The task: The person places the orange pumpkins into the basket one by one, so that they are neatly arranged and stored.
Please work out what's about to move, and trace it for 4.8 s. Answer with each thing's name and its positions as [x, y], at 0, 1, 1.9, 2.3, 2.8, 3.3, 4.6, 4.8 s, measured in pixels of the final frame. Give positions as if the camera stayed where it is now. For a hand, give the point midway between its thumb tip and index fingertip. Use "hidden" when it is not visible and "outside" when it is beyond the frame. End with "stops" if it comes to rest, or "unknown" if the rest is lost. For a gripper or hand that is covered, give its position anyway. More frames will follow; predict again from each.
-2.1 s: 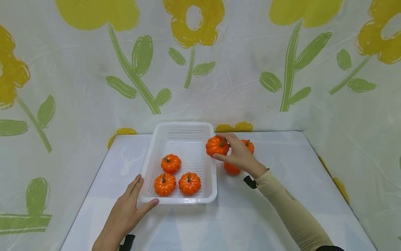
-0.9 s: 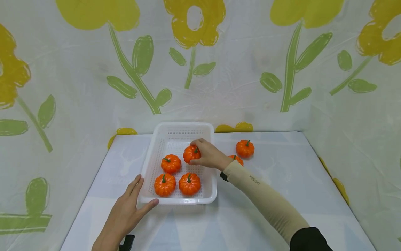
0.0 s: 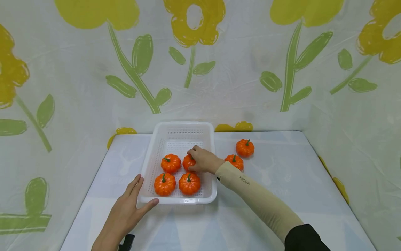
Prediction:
right hand: [186, 162] [185, 158] [212, 147] [230, 153] [232, 164] [233, 165] [233, 162] [233, 159]

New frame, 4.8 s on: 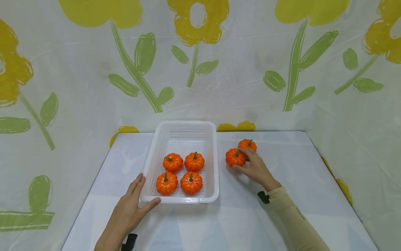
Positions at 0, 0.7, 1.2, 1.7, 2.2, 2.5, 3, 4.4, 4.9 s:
small orange pumpkin: [236, 158] [231, 150] [220, 148] [201, 139] [183, 130] [177, 129] [177, 138] [177, 146] [177, 146]
right hand: [235, 159] [231, 150] [220, 148] [200, 141] [182, 130] [177, 129] [175, 137] [175, 145] [175, 145]

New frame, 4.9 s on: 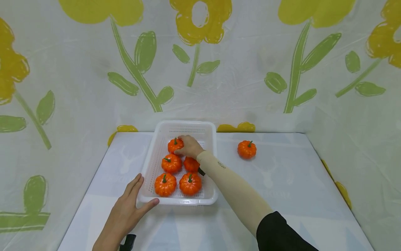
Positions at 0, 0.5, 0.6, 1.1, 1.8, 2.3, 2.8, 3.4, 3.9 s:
right hand: [174, 145] [178, 139] [179, 138] [187, 135] [228, 133] [248, 138] [249, 147] [247, 149] [247, 149]

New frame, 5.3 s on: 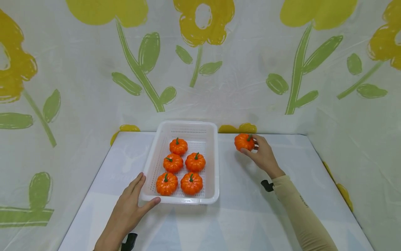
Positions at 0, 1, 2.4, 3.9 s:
small orange pumpkin: [244, 143] [215, 134] [195, 143] [196, 145]
right hand: [244, 143] [213, 133] [192, 142] [191, 138]

